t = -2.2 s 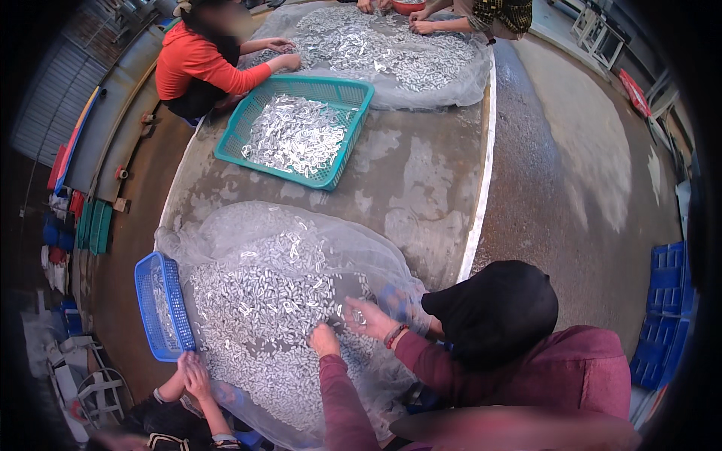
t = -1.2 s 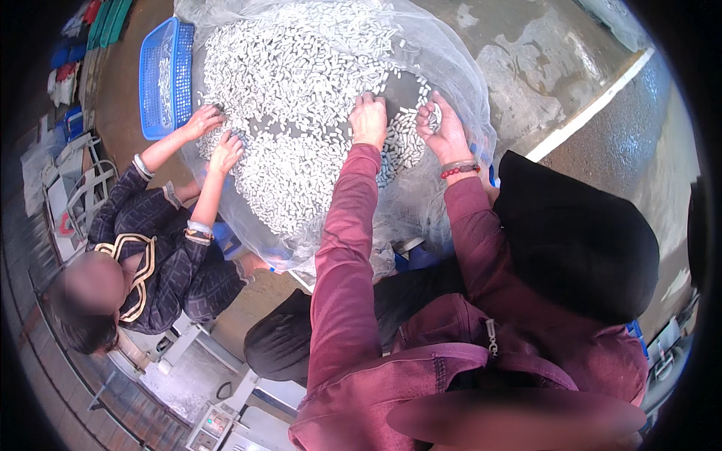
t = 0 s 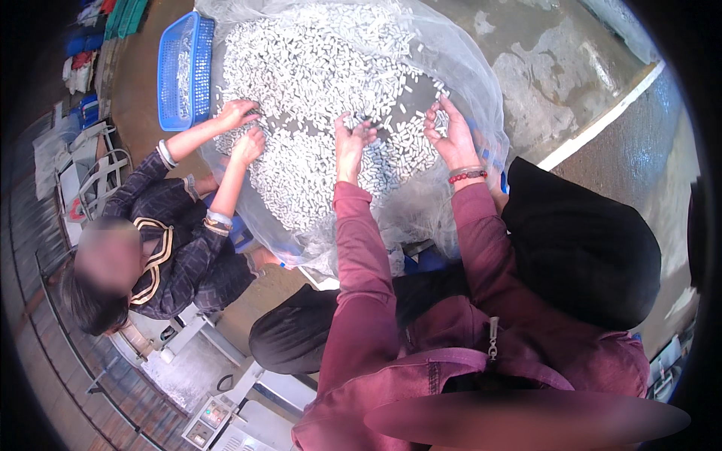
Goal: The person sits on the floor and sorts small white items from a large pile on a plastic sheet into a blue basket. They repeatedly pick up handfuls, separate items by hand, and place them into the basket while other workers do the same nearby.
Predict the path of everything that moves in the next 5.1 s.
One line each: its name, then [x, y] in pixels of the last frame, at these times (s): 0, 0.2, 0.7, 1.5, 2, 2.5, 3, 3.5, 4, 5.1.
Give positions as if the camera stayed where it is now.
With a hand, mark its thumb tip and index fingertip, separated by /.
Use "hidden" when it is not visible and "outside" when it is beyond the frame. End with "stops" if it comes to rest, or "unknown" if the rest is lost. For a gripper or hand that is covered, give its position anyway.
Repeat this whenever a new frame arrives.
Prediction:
handful of small silvery-white fish: [441, 123] [435, 120] [418, 124] [457, 102] [453, 102] [422, 132] hidden hidden hidden hidden
left hand: [362, 122]/[361, 118] [356, 125]/[358, 119] [326, 128]/[326, 111] [124, 371]/[115, 369] [371, 137]/[367, 130] [387, 128]/[381, 121] [332, 136]/[326, 122] [395, 119]/[391, 105] [334, 145]/[338, 141] [359, 137]/[358, 130]
right hand: [441, 97]/[435, 108] [435, 98]/[430, 105] [412, 104]/[399, 105] [463, 80]/[447, 80] [457, 80]/[452, 87] [426, 102]/[405, 107] outside [401, 69]/[397, 64] [401, 26]/[400, 20] [368, 126]/[362, 119]

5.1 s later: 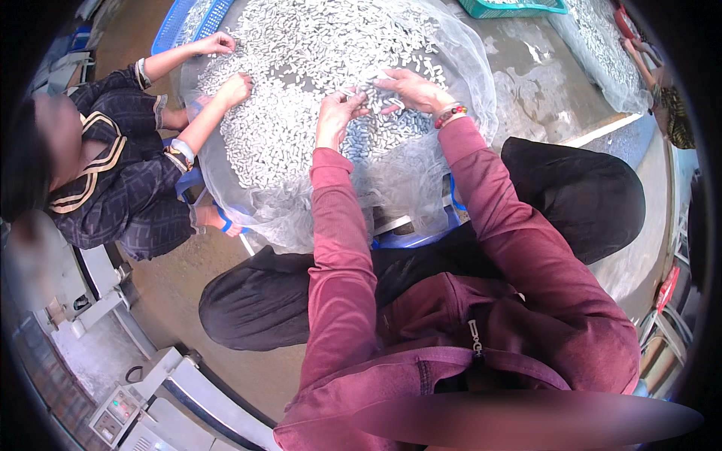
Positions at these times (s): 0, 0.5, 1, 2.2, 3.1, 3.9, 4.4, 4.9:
handful of small silvery-white fish: hidden hidden hidden hidden [420, 116] [417, 104] [424, 97] [433, 88]
left hand: [360, 96]/[360, 92] [346, 110]/[341, 107] [372, 111]/[367, 106] [350, 107]/[343, 110] [326, 94]/[329, 99] unknown
right hand: [378, 85]/[370, 81] [402, 84]/[407, 64] [421, 89]/[408, 83] [412, 112]/[406, 103] [405, 96]/[398, 102] [407, 84]/[396, 81] [393, 103]/[392, 105] [432, 71]/[414, 70]

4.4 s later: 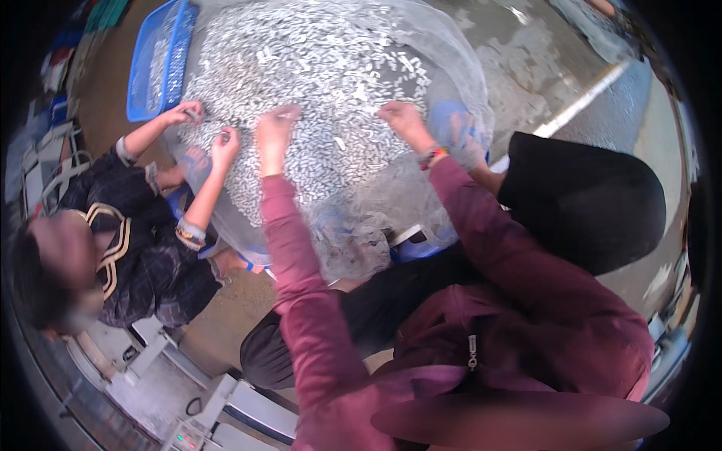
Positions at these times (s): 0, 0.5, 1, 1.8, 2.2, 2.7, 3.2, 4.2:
handful of small silvery-white fish: [405, 105] [410, 98] [410, 104] [410, 112] [406, 113] [402, 114] [398, 116] [411, 53]
left hand: [294, 109]/[291, 108] [313, 120]/[313, 125] [347, 140]/[336, 143] [356, 154]/[350, 157] [268, 142]/[286, 139] [349, 144]/[338, 145] [325, 122]/[325, 122] [325, 131]/[321, 120]
right hand: [377, 113]/[378, 113] [404, 79]/[385, 82] [382, 142]/[380, 133] [399, 90]/[394, 104] [396, 126]/[394, 120] [383, 118]/[384, 131] [397, 92]/[378, 91] [414, 42]/[402, 35]

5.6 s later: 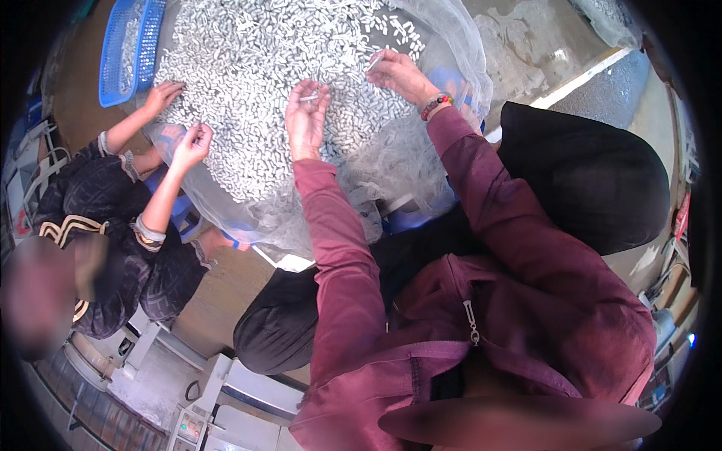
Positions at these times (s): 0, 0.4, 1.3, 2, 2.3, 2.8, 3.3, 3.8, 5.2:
handful of small silvery-white fish: [378, 68] [380, 64] [384, 53] [359, 79] [359, 76] [359, 69] [380, 77] [380, 84] [372, 78]
left hand: [310, 92]/[308, 80] [332, 92]/[321, 94] [325, 75]/[315, 74] [261, 97]/[266, 97] [253, 105]/[265, 96] [322, 111]/[314, 113] [329, 111]/[321, 113] [250, 108]/[262, 103] [343, 85]/[329, 86]
right hand: [373, 64]/[372, 64] [351, 57]/[366, 51] [372, 40]/[368, 46] [349, 85]/[355, 84] [367, 58]/[359, 62] [347, 54]/[335, 58] [359, 73]/[358, 75] stops

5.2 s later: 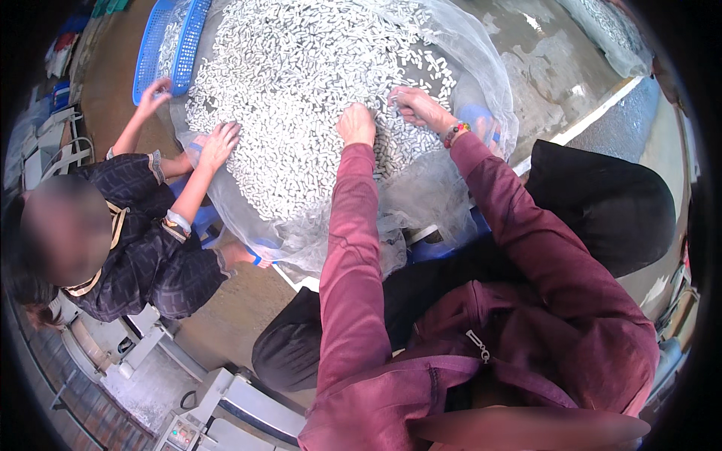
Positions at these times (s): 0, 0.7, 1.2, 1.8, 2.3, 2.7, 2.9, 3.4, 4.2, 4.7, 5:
handful of small silvery-white fish: [406, 110] [414, 109] [419, 97] [454, 74] [397, 76] [438, 89] [426, 102] hidden hidden [439, 106] [441, 114]
left hand: [377, 115]/[363, 115] [375, 115]/[367, 115] [338, 103]/[349, 105] [386, 108]/[384, 112] [387, 56]/[384, 44] [410, 144]/[416, 137] [374, 128]/[380, 119] [323, 129]/[310, 107] [349, 132]/[346, 129] [342, 116]/[349, 117] [388, 99]/[393, 104]
right hand: [395, 100]/[392, 107] [403, 95]/[393, 87] [407, 74]/[401, 84] [457, 49]/[429, 39] [403, 53]/[384, 57] [428, 68]/[417, 67] [412, 86]/[404, 90] [401, 121]/[396, 116] [409, 132]/[409, 122] [435, 87]/[431, 91] [425, 98]/[420, 100]

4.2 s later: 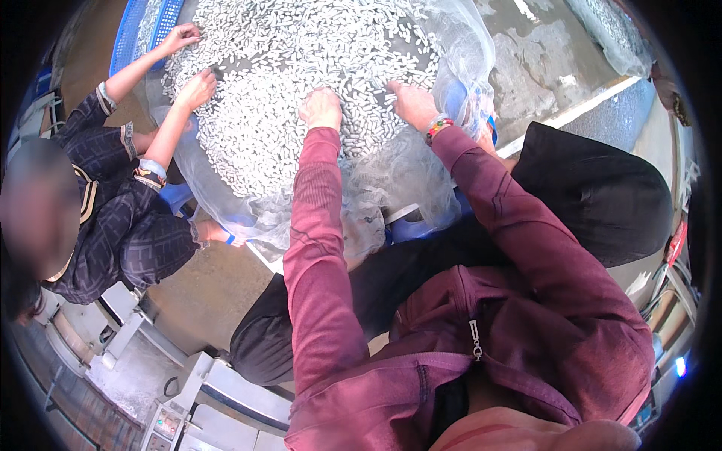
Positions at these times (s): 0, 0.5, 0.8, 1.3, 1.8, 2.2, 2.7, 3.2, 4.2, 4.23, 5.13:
handful of small silvery-white fish: hidden [426, 72] [427, 83] [407, 84] [386, 86] outside hidden hidden hidden hidden hidden
left hand: [328, 101]/[326, 99] [321, 80]/[329, 83] [370, 66]/[376, 71] [337, 87]/[343, 90] [384, 59]/[384, 56] [296, 60]/[303, 54] [353, 73]/[347, 52] [351, 94]/[349, 87] [360, 101]/[345, 100] [362, 99]/[347, 100] [334, 97]/[326, 95]
right hand: [392, 103]/[393, 93] [422, 52]/[417, 56] [411, 66]/[406, 68] [372, 81]/[369, 80] [383, 63]/[372, 62] outside [388, 41]/[384, 38] [373, 92]/[377, 89] [382, 87]/[391, 86] [383, 79]/[391, 81] [391, 81]/[396, 79]

